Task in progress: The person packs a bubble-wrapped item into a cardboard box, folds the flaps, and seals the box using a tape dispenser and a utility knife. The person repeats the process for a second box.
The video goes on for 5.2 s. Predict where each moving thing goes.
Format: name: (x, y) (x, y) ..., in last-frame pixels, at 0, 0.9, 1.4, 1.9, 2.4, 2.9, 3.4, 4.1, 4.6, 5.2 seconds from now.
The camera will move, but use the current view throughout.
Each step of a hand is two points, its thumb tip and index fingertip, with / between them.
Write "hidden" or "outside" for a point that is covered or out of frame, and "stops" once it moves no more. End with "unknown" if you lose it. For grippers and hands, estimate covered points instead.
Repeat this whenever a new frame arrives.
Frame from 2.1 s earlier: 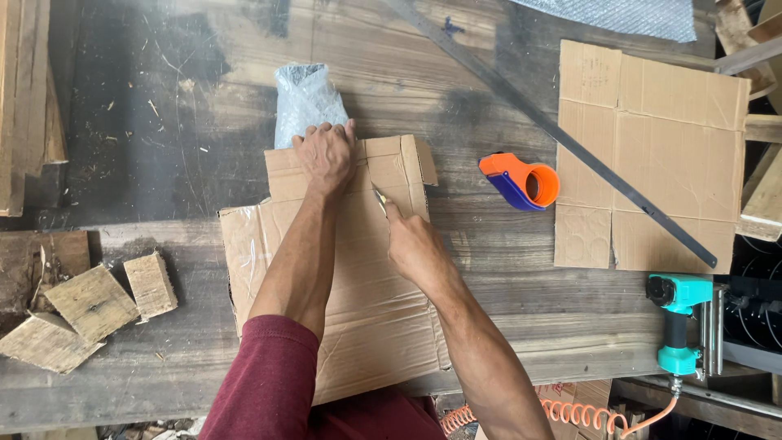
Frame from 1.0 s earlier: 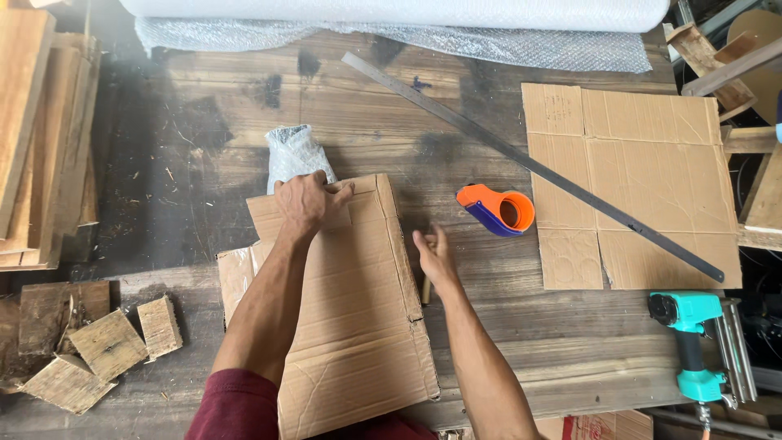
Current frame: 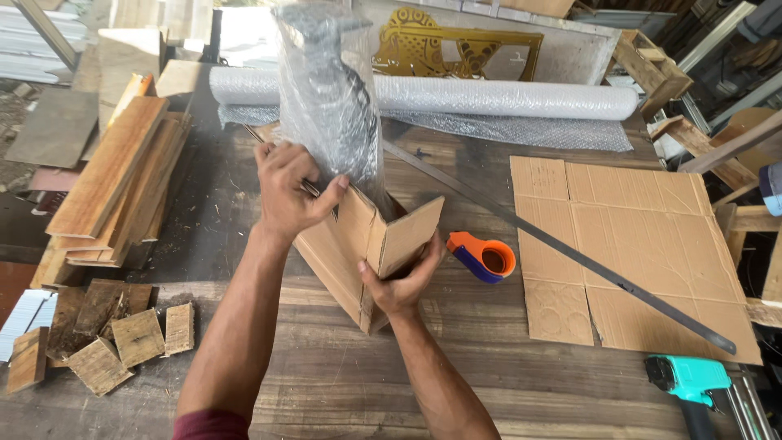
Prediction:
cardboard box with bubble-wrapped item: (348, 244) (330, 271) (334, 260) (335, 258) (332, 256) (325, 258) (327, 259) (330, 259) (333, 248) (339, 245)
left hand: (345, 178)/(311, 187) (361, 312)/(327, 238) (373, 304)/(362, 282) (373, 304)/(377, 269) (379, 302)/(377, 278) (383, 302)/(366, 285) (364, 292)/(351, 297) (377, 276)/(380, 259) (391, 286)/(379, 267) (392, 290)/(388, 269)
right hand: (357, 260)/(434, 224) (386, 282)/(392, 259) (364, 332)/(372, 312) (373, 325)/(380, 297) (388, 265)/(380, 250) (373, 275)/(363, 271) (372, 272)/(376, 279) (384, 305)/(371, 265) (403, 268)/(410, 280) (412, 267)/(397, 244)

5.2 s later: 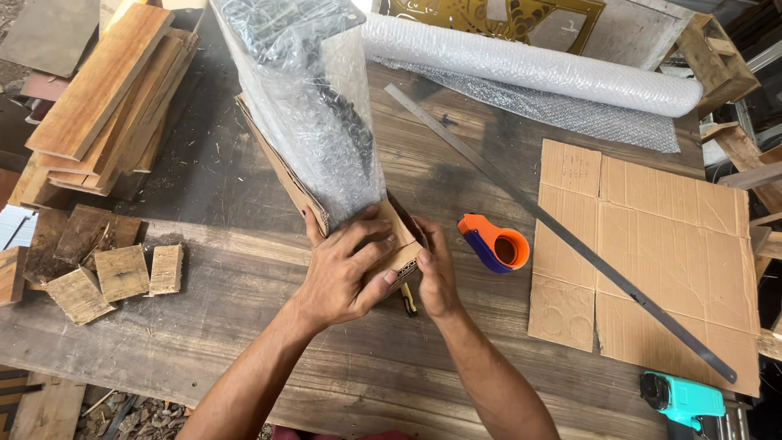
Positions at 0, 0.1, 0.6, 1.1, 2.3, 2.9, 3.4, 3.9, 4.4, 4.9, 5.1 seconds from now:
cardboard box with bubble-wrapped item: (342, 214) (344, 218) (342, 214) (341, 213) (309, 183) (342, 179) (337, 158) (334, 160) (335, 160) (324, 167) (324, 167)
orange and blue tape dispenser: (494, 243) (494, 243) (494, 243) (494, 243) (494, 243) (494, 243) (494, 243) (494, 243) (494, 243) (494, 248) (464, 249)
left hand: (396, 276)/(395, 250) (398, 277)/(398, 253) (408, 283)/(398, 242) (380, 274)/(388, 241) (351, 282)/(318, 227) (354, 287)/(341, 266) (376, 261)/(385, 217) (375, 257)/(378, 223) (364, 248)/(376, 216) (374, 260)/(367, 239) (393, 262)/(384, 257)
right hand: (422, 251)/(408, 221) (418, 250)/(407, 219) (419, 250)/(412, 231) (405, 259)/(406, 263) (345, 277)/(363, 224) (348, 286)/(344, 245) (374, 260)/(379, 216) (376, 256)/(377, 225) (377, 265)/(384, 224) (486, 273)/(493, 261) (473, 271)/(474, 254)

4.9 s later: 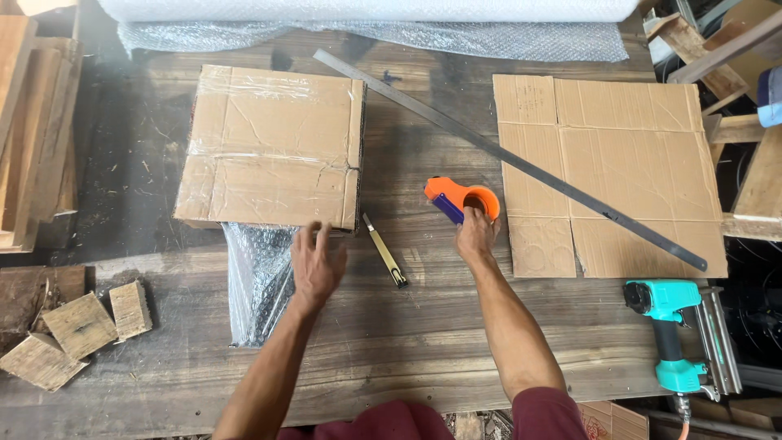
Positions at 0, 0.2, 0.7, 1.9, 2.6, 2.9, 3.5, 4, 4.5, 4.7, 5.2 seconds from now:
orange and blue tape dispenser: (462, 200) (431, 210) (399, 257) (322, 167) (310, 150) (308, 143) (309, 125) (307, 114) (318, 124) (317, 123) (328, 138)
left hand: (343, 244)/(331, 225) (361, 243)/(352, 239) (370, 260)/(374, 257) (336, 283)/(337, 280) (328, 235)/(331, 238) (333, 228)/(334, 252) (338, 236)/(334, 238) (312, 229)/(319, 194) (335, 223)/(318, 198) (349, 211)/(317, 200) (360, 223)/(307, 181)
right hand: (459, 227)/(464, 213) (446, 229)/(443, 212) (416, 248)/(410, 238) (315, 139)/(321, 136) (301, 131)/(310, 120) (298, 119)/(305, 112) (299, 104)/(309, 103) (299, 93)/(304, 90) (308, 99)/(321, 109) (305, 101)/(322, 108) (312, 134)/(331, 133)

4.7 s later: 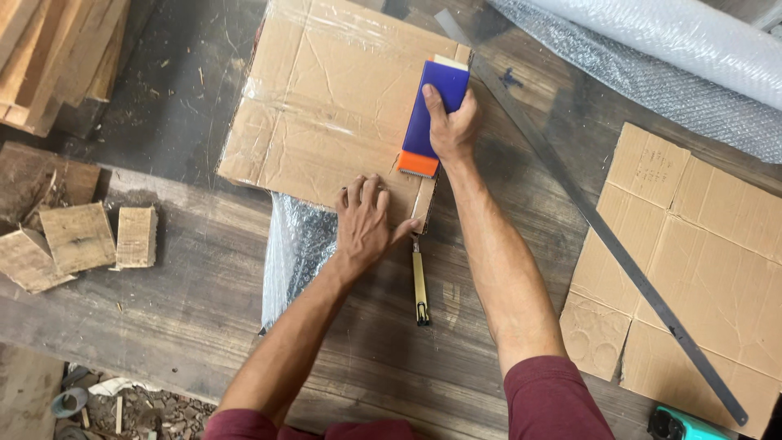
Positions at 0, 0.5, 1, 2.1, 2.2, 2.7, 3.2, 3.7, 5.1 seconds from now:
cardboard box with bubble-wrapped item: (342, 112) (346, 117) (353, 153) (360, 147) (356, 143) (361, 143) (362, 146) (361, 154) (366, 167)
orange and blue tape dispenser: (433, 117) (434, 139) (418, 207) (523, 122) (526, 121) (524, 121) (534, 125) (523, 123) (531, 192)
left hand: (417, 224)/(385, 195) (425, 245)/(385, 173) (397, 274)/(358, 202) (456, 214)/(441, 164) (473, 181)/(456, 138) (490, 179)/(468, 131) (479, 206)/(463, 144) (478, 173)/(463, 160) (364, 226)/(316, 196)
right hand: (428, 83)/(441, 97) (417, 123)/(437, 130) (407, 190)/(422, 192) (527, 99)/(536, 111) (526, 98)/(534, 111) (530, 97)/(533, 111) (545, 98)/(539, 115) (486, 130)/(522, 127) (470, 215)/(490, 189)

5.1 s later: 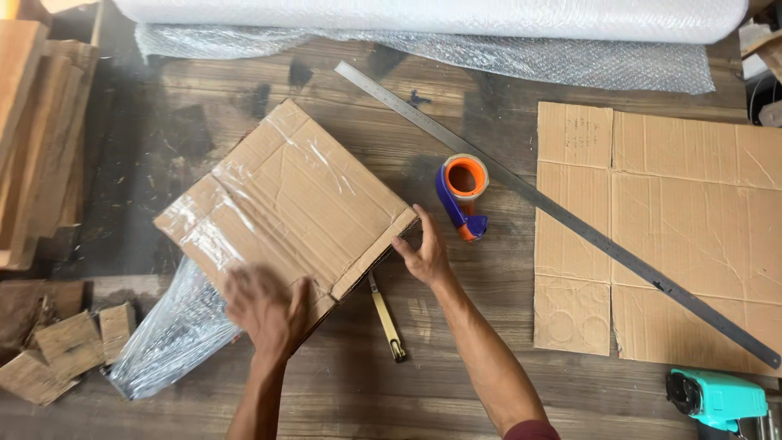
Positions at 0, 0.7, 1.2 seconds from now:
cardboard box with bubble-wrapped item: (287, 220) (294, 230) (233, 239)
left hand: (305, 272)/(257, 257) (261, 300)/(270, 297) (180, 307)/(167, 303)
right hand: (393, 235)/(415, 205) (391, 228)/(415, 207) (358, 251)/(375, 230)

